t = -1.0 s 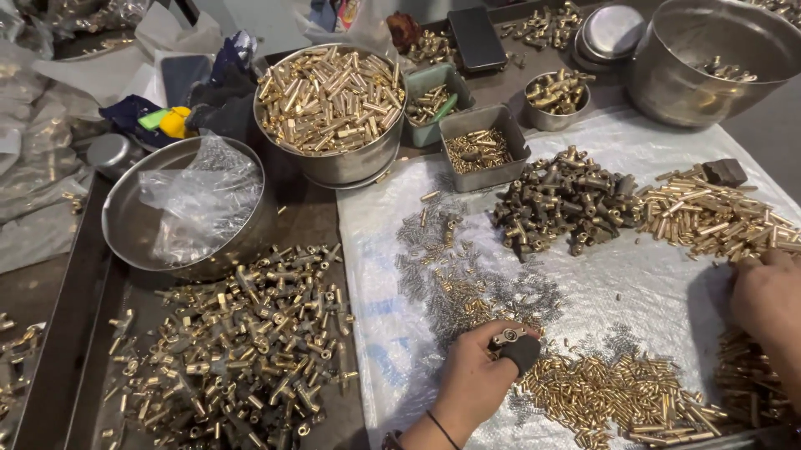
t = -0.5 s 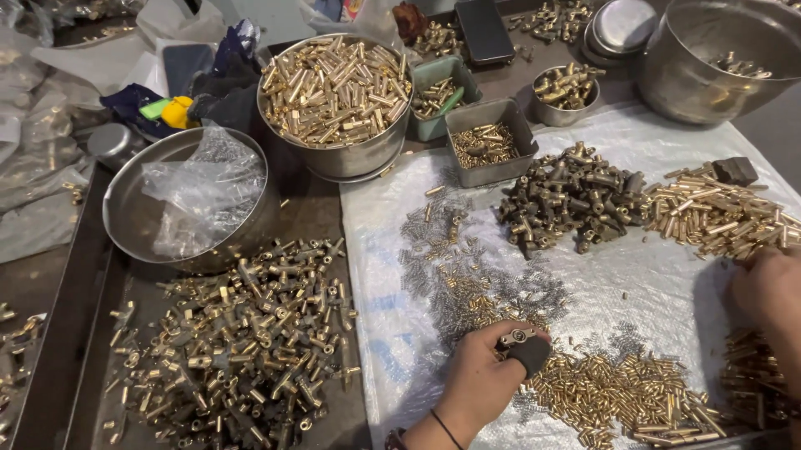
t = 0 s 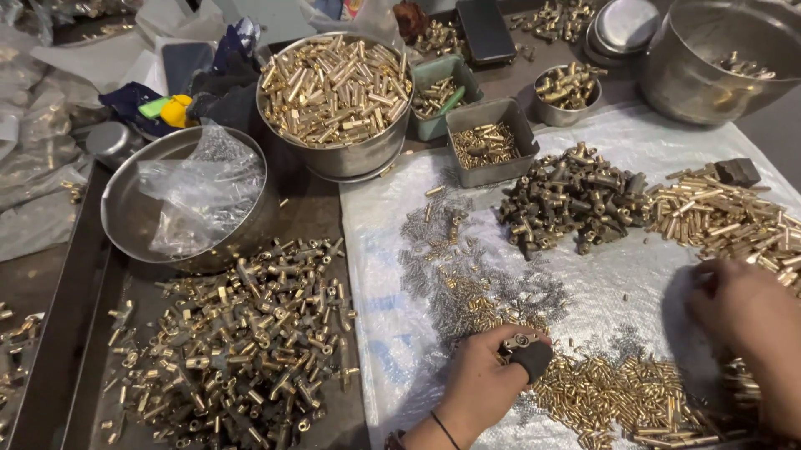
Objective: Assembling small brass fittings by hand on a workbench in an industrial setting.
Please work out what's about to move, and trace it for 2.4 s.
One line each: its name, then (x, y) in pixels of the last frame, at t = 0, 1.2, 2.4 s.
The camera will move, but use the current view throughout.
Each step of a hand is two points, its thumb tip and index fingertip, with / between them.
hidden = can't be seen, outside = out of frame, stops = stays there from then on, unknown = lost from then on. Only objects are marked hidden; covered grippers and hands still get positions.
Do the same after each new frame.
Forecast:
dark brass valve fitting: (519, 341) (523, 356) (493, 346)
left hand: (542, 352)/(545, 341) (547, 367)/(543, 343) (518, 343)/(530, 334)
right hand: (692, 301)/(700, 274) (563, 334)/(551, 324) (577, 355)/(569, 331)

